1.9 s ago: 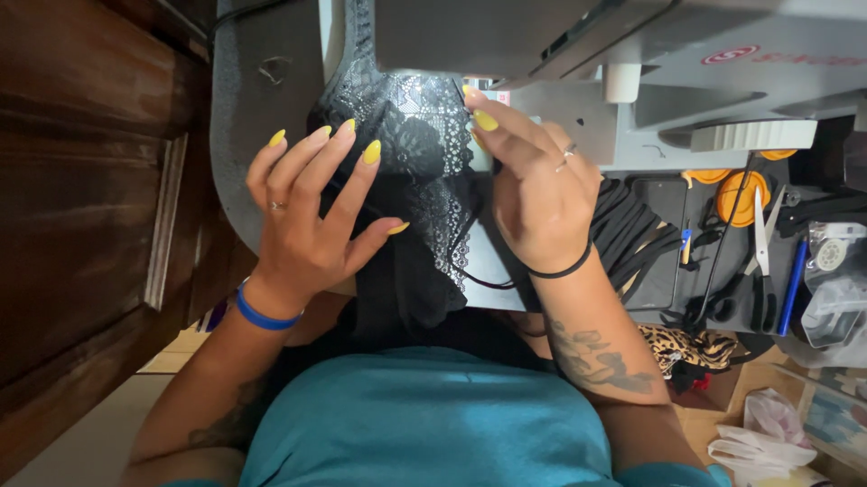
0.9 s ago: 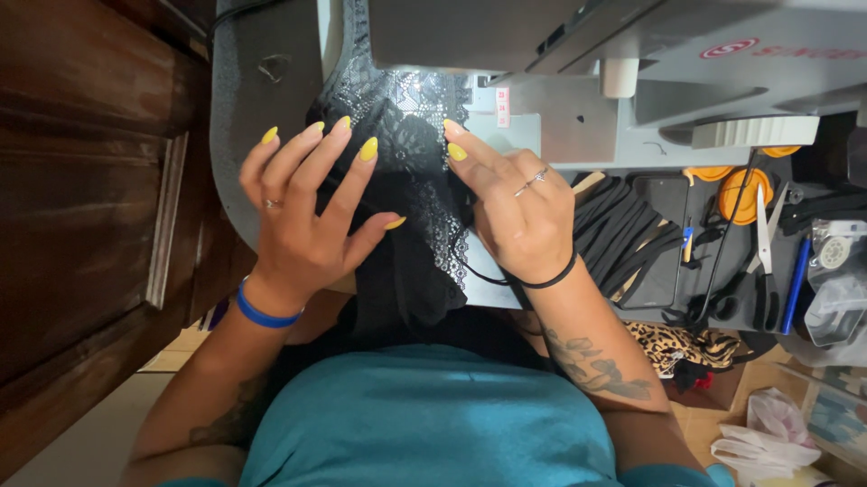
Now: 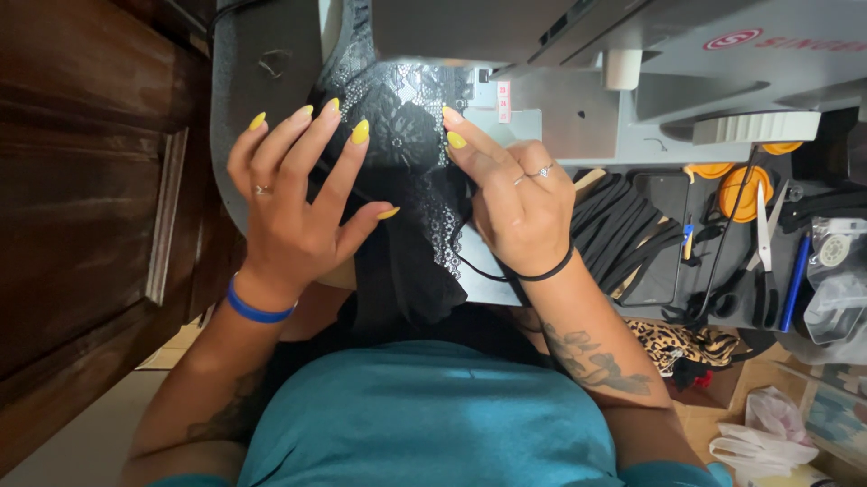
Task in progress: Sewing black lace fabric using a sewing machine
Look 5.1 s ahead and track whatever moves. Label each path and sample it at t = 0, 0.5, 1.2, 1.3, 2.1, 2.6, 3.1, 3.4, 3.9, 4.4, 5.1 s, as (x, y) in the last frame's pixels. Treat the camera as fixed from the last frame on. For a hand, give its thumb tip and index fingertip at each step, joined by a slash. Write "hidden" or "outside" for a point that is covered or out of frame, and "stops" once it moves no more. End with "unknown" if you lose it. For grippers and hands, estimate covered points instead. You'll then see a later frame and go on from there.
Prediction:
black lace garment: (401, 142) (403, 136) (400, 122) (400, 120) (410, 131) (411, 126) (409, 128) (405, 133) (410, 157) (408, 149) (411, 141)
black elastic strip: (459, 230) (460, 226) (461, 219) (461, 220) (457, 169) (477, 242) (481, 245) (493, 250) (474, 235) (481, 230) (468, 223)
left hand: (393, 207)/(364, 135) (394, 208)/(368, 125) (388, 195)/(363, 90) (388, 190)/(362, 88) (415, 175)/(426, 143) (475, 180)/(469, 168) (481, 191)/(475, 176) (474, 212)/(481, 194) (406, 199)/(401, 145) (395, 194)/(395, 142) (401, 196)/(394, 139)
right hand: (485, 151)/(463, 144) (506, 144)/(464, 135) (507, 123)/(464, 107) (502, 120)/(461, 105) (434, 219)/(463, 191) (543, 194)/(500, 160) (473, 164)/(479, 93) (465, 168)/(449, 136) (477, 148)/(469, 131) (474, 148)/(453, 136) (490, 131)/(479, 114)

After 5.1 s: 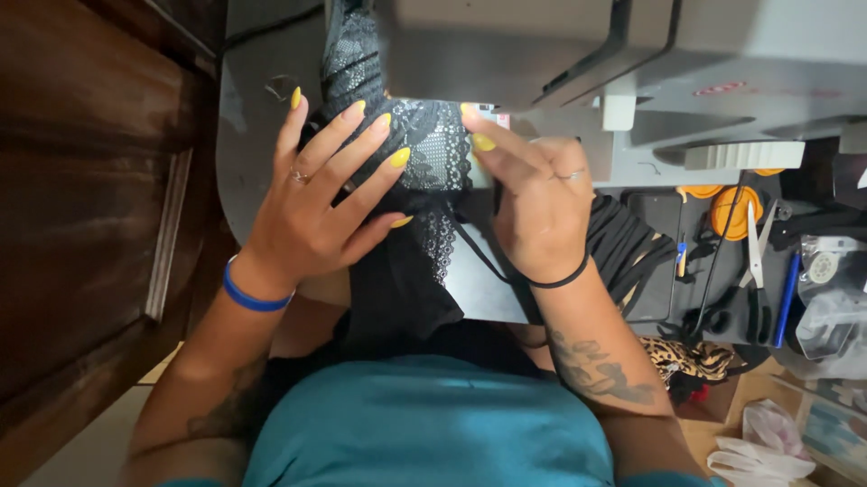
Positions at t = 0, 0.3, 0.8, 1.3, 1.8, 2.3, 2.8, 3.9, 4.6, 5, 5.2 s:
left hand: (406, 217)/(401, 162) (407, 217)/(403, 161) (408, 217)/(403, 162) (406, 216)/(404, 162) (408, 217)/(403, 162) (407, 218)/(403, 160) (408, 217)/(403, 162) (409, 224)/(396, 157) (409, 231)/(395, 150) (407, 234)/(392, 142) (406, 230)/(395, 133)
right hand: (493, 156)/(483, 140) (488, 180)/(486, 179) (479, 194)/(469, 190) (478, 192)/(466, 185) (489, 172)/(474, 165) (484, 179)/(487, 181) (480, 187)/(476, 187) (477, 191)/(468, 185) (478, 185)/(467, 177) (500, 173)/(464, 163) (503, 168)/(466, 158)

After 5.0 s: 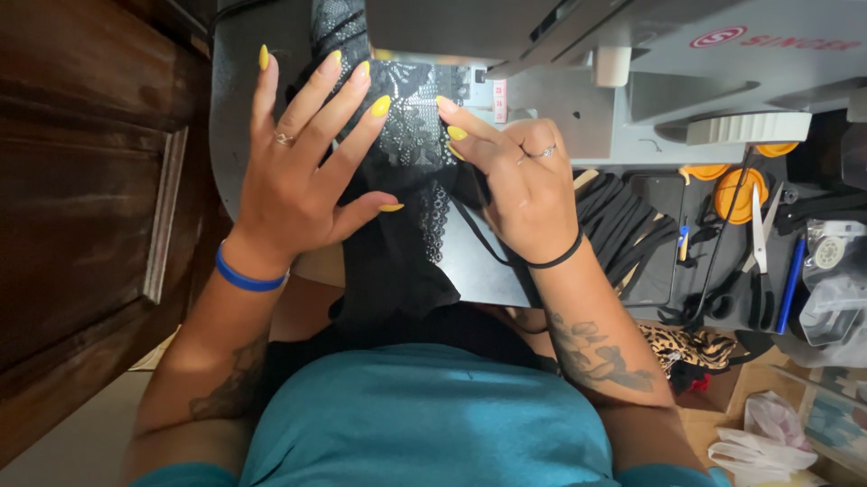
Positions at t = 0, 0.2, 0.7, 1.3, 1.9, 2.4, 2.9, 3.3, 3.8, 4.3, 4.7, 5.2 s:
black lace garment: (404, 135) (404, 132) (406, 126) (417, 132) (415, 126) (412, 116) (407, 95) (407, 120) (405, 115) stops
black elastic strip: (471, 227) (472, 226) (475, 224) (486, 226) (467, 213) (474, 226) (457, 247) (449, 230) stops
bundle of black elastic wound on cardboard: (615, 233) (615, 233) (615, 233) (615, 233) (615, 233) (594, 243) (610, 228) stops
left hand: (399, 208)/(384, 115) (398, 204)/(388, 105) (394, 189)/(385, 85) (408, 189)/(403, 135) (407, 195)/(399, 132) (482, 186)/(480, 169) (452, 190)/(439, 153) (405, 198)/(401, 143) (410, 195)/(408, 143) stops
right hand: (495, 149)/(459, 138) (499, 143)/(461, 133) (500, 127)/(461, 115) (497, 132)/(462, 122) (450, 295)/(469, 278) (498, 320)/(479, 303) (474, 137)/(457, 117) (471, 145)/(448, 127) (472, 141)/(454, 125) (470, 140)/(448, 120) (505, 122)/(471, 108) (480, 166)/(455, 145)

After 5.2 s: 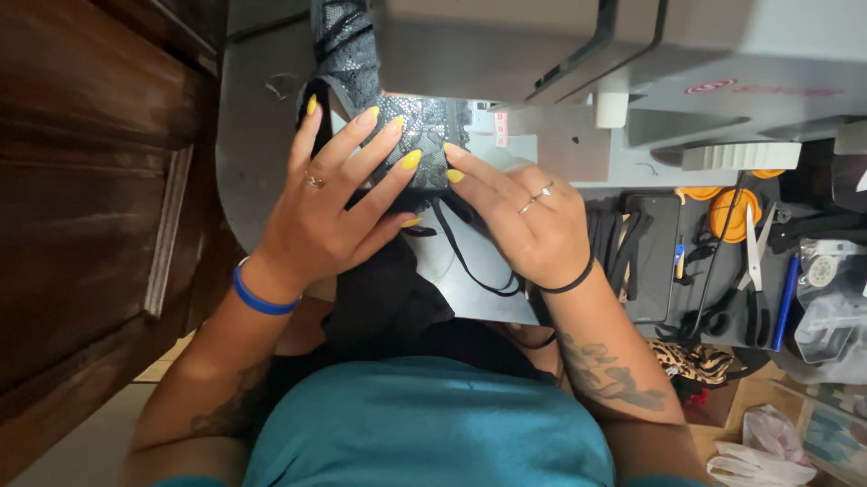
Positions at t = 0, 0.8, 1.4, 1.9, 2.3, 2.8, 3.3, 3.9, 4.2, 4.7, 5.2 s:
left hand: (415, 215)/(412, 168) (412, 216)/(401, 155) (415, 233)/(402, 153) (412, 236)/(402, 142) (408, 222)/(399, 124) (411, 204)/(395, 108) (414, 214)/(405, 140) (405, 209)/(394, 138) stops
right hand: (482, 191)/(458, 171) (483, 183)/(460, 173) (493, 173)/(462, 170) (492, 160)/(460, 154) (489, 147)/(459, 136) (484, 132)/(453, 125) (467, 183)/(453, 163) (476, 169)/(459, 154) (488, 159)/(459, 147) (487, 190)/(467, 175) (486, 189)/(467, 176)

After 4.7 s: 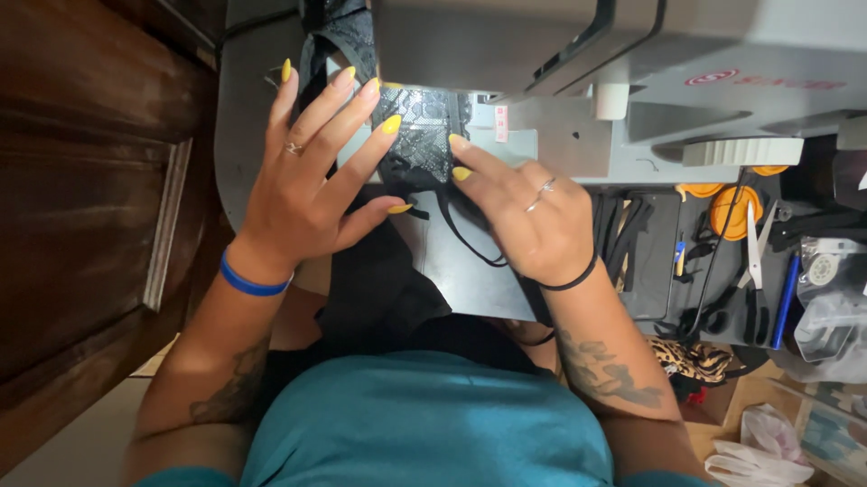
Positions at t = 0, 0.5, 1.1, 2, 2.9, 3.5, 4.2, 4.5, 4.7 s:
left hand: (402, 206)/(395, 131) (405, 204)/(392, 131) (404, 212)/(392, 135) (402, 218)/(387, 128) (392, 202)/(380, 93) (376, 176)/(374, 61) (422, 226)/(421, 140) (421, 237)/(420, 157) (413, 233)/(406, 155)
right hand: (486, 185)/(466, 169) (486, 184)/(467, 171) (483, 181)/(460, 168) (470, 166)/(469, 157) (496, 149)/(458, 141) (498, 127)/(458, 122) (481, 189)/(464, 167) (478, 181)/(457, 169) (476, 176)/(457, 164)

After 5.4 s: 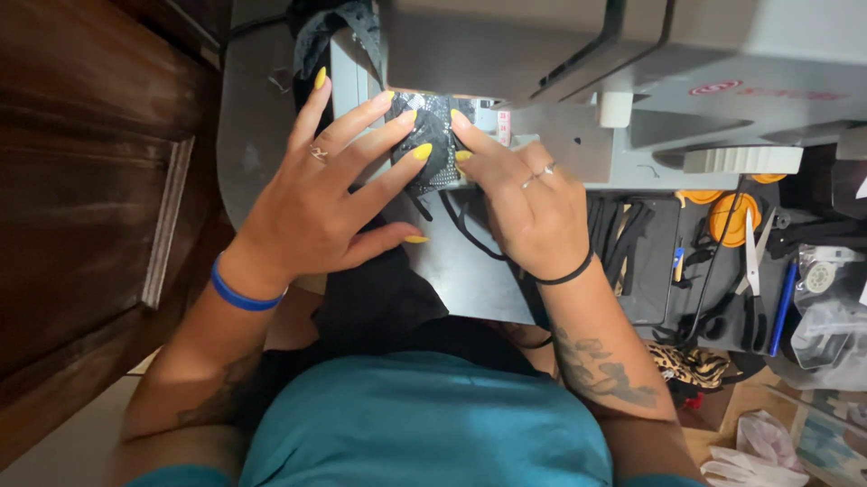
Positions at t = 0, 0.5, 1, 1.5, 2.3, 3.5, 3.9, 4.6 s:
black lace garment: (427, 137) (431, 137) (432, 134) (428, 133) (423, 130) (420, 111) (420, 111) (428, 110)
black elastic strip: (467, 237) (487, 213) (468, 223) stops
left hand: (425, 240)/(421, 160) (424, 237)/(420, 158) (424, 233)/(419, 160) (413, 227)/(410, 153) (414, 228)/(400, 141) (407, 198)/(397, 92) (407, 188)/(393, 91) (408, 196)/(397, 98)
right hand: (496, 160)/(473, 155) (517, 179)/(500, 176) (492, 191)/(475, 183) (492, 185)/(470, 183) (498, 172)/(465, 172) (509, 143)/(468, 134) (489, 149)/(456, 134) (480, 168)/(461, 155)

